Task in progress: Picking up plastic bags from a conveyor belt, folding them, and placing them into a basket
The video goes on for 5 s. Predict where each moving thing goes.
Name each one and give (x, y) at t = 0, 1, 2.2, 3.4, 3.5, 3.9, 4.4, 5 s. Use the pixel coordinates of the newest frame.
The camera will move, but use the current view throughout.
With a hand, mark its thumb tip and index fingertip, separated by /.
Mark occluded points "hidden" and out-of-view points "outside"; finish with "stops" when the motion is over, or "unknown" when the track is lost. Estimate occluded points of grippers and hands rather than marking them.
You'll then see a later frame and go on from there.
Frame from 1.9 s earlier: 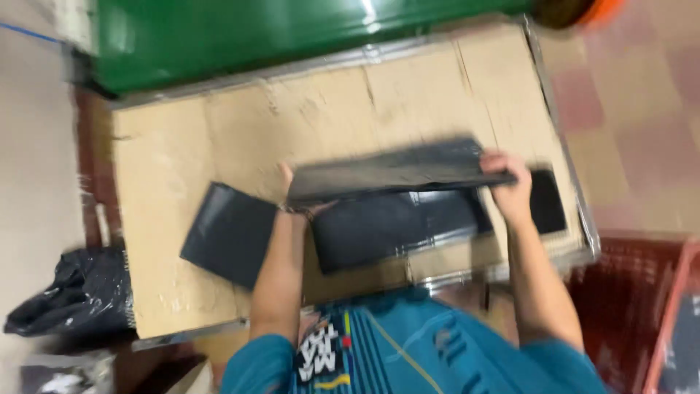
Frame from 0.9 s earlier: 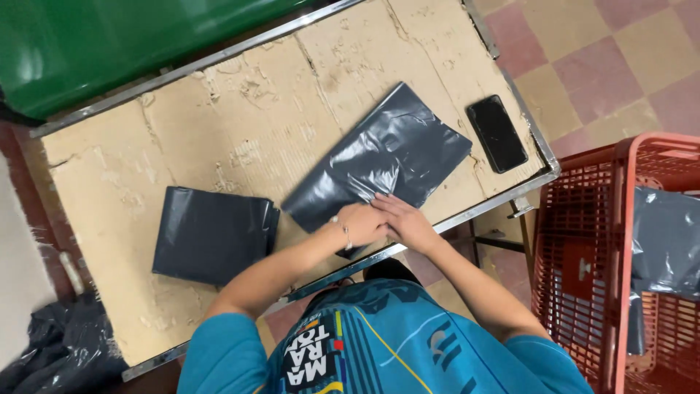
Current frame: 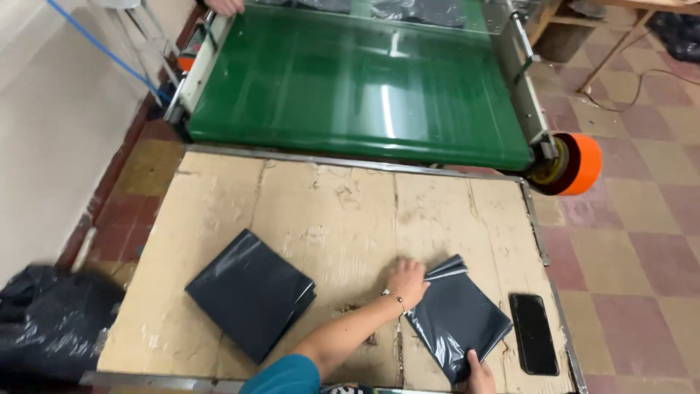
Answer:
dark gray plastic bag: (457, 317) (267, 281) outside outside outside outside hidden hidden
folded dark gray plastic bag: (252, 295) (265, 286) outside hidden hidden hidden hidden hidden
left hand: (429, 285)/(420, 271) (237, 260)/(222, 252) outside outside outside outside outside (241, 310)/(252, 306)
right hand: (468, 348)/(461, 356) (288, 313)/(298, 299) outside outside outside outside outside (370, 308)/(372, 292)

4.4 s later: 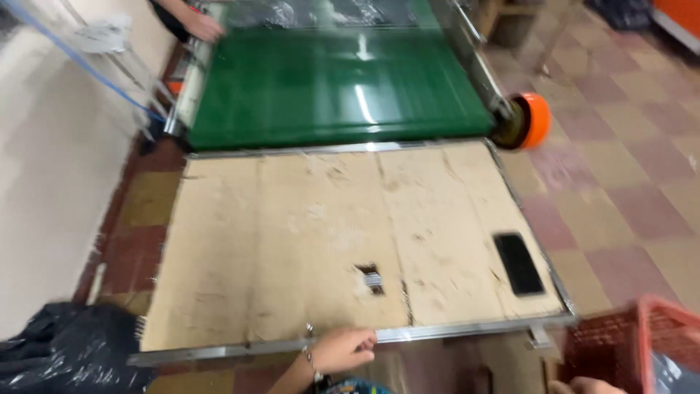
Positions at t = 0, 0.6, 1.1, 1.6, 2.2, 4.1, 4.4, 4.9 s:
dark gray plastic bag: (273, 13) (273, 13) (273, 13) (273, 13) hidden (247, 220) (265, 252) (279, 229)
left hand: (372, 355)/(374, 347) (271, 276)/(280, 273) (288, 238)/(285, 243) (296, 239)/(286, 245) (295, 236)/(286, 247) (201, 338)/(194, 327) (170, 236)/(160, 215) (211, 300)/(198, 314)
right hand: (540, 380)/(548, 385) (381, 259)/(380, 248) (384, 235)/(392, 218) (385, 232)/(392, 217) (381, 231)/(392, 217) (317, 250)/(310, 230) (334, 278)/(332, 270) (335, 243)/(340, 242)

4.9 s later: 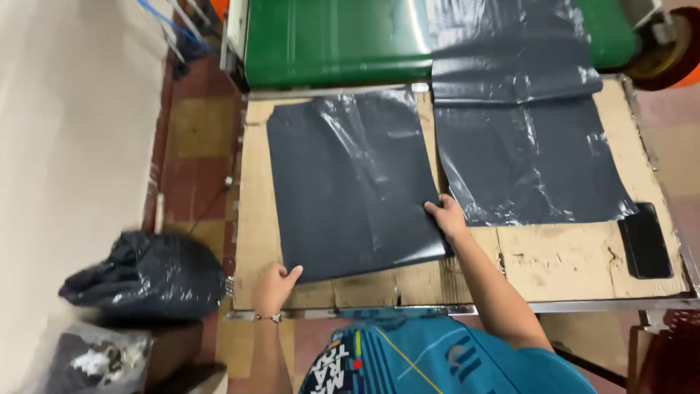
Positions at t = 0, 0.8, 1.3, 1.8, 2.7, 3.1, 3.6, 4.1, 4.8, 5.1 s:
dark gray plastic bag: (355, 186) (359, 185) (361, 181) (368, 222) (366, 226) (363, 225) (362, 224) (369, 249) (339, 238) (336, 240)
dark gray plastic bag: (520, 104) (520, 104) (520, 104) (520, 104) (520, 104) (520, 104) (520, 104) (520, 104) (542, 112) (568, 106)
left hand: (302, 268)/(287, 279) (374, 207)/(365, 182) (324, 176)/(338, 173) (291, 195)/(288, 193) (288, 195)/(285, 192) (292, 199)/(277, 191) (326, 254)/(308, 224) (353, 271)/(352, 275) (417, 215)/(402, 190) (538, 232)/(528, 193)
right hand: (423, 207)/(427, 205) (410, 146)/(430, 139) (400, 108)/(403, 101) (439, 232)/(438, 229) (413, 244)/(413, 241) (401, 262)/(400, 248) (391, 221)/(400, 190) (369, 308)/(363, 300) (585, 184)/(617, 180) (585, 182)/(625, 176)

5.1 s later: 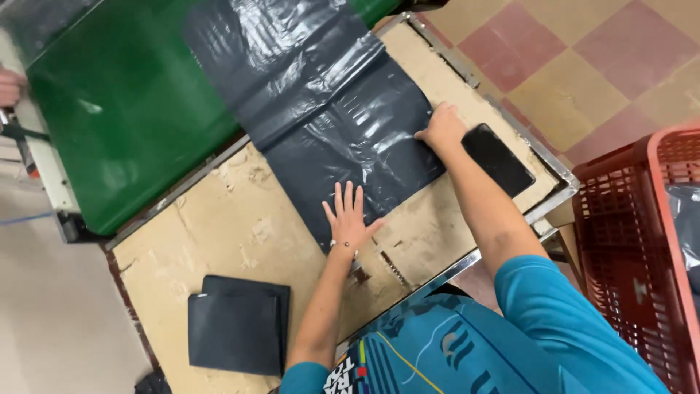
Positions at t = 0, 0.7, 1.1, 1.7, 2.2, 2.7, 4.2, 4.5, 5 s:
dark gray plastic bag: (326, 104) (313, 112) (310, 102) (407, 268) (349, 186) (361, 194) (382, 211) (381, 211) (418, 210)
left hand: (384, 220)/(359, 189) (396, 218)/(365, 185) (320, 229)/(325, 224) outside (231, 221)/(254, 222) (277, 207)/(265, 210) (301, 256)/(279, 249) (352, 297)/(346, 296) (353, 194)/(360, 207)
right hand: (414, 137)/(442, 111) (405, 121)/(411, 111) (408, 124)/(417, 85) (534, 342)/(521, 333) (377, 125)/(378, 115) (367, 108)/(379, 98) (469, 215)/(443, 198) (374, 286)/(358, 264) (432, 251)/(427, 265)

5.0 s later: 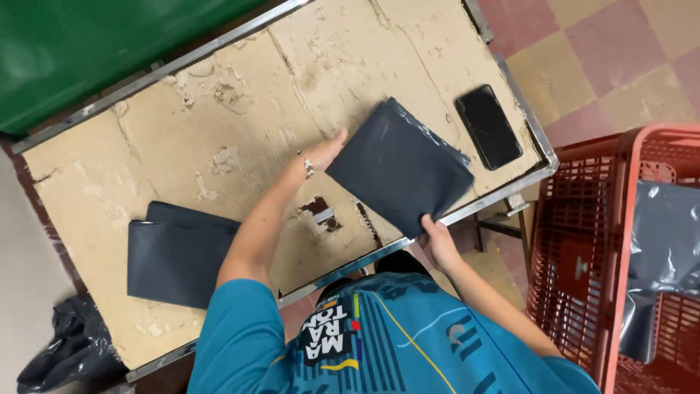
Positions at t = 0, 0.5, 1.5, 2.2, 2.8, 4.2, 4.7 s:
dark gray plastic bag: (180, 255) (180, 255) (205, 249) (182, 259) (188, 254) (686, 358) (614, 333)
dark gray plastic bag: (400, 167) (411, 175) (371, 202) (165, 249) (170, 261) outside (638, 341)
left hand: (351, 136)/(352, 152) (373, 146)/(364, 144) (136, 245)/(131, 246) (85, 275)/(110, 256) (133, 267)/(99, 259) (637, 320)/(663, 306) (604, 294)/(602, 291)
right hand: (421, 209)/(414, 222) (423, 214)/(430, 219) (396, 203)/(402, 193) (200, 251)/(204, 239) (183, 319)/(161, 296) outside (664, 349)/(668, 355)

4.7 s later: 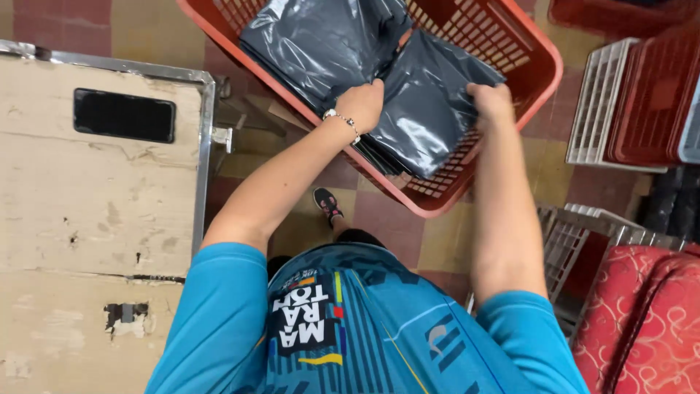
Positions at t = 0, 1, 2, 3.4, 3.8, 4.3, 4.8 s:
left hand: (373, 101)/(374, 98) (22, 335)/(24, 333) outside outside outside outside outside
right hand: (456, 84)/(469, 81) (89, 134)/(77, 108) outside (11, 370)/(30, 337) (67, 338)/(71, 324) (20, 351)/(22, 346) (51, 334)/(54, 329)

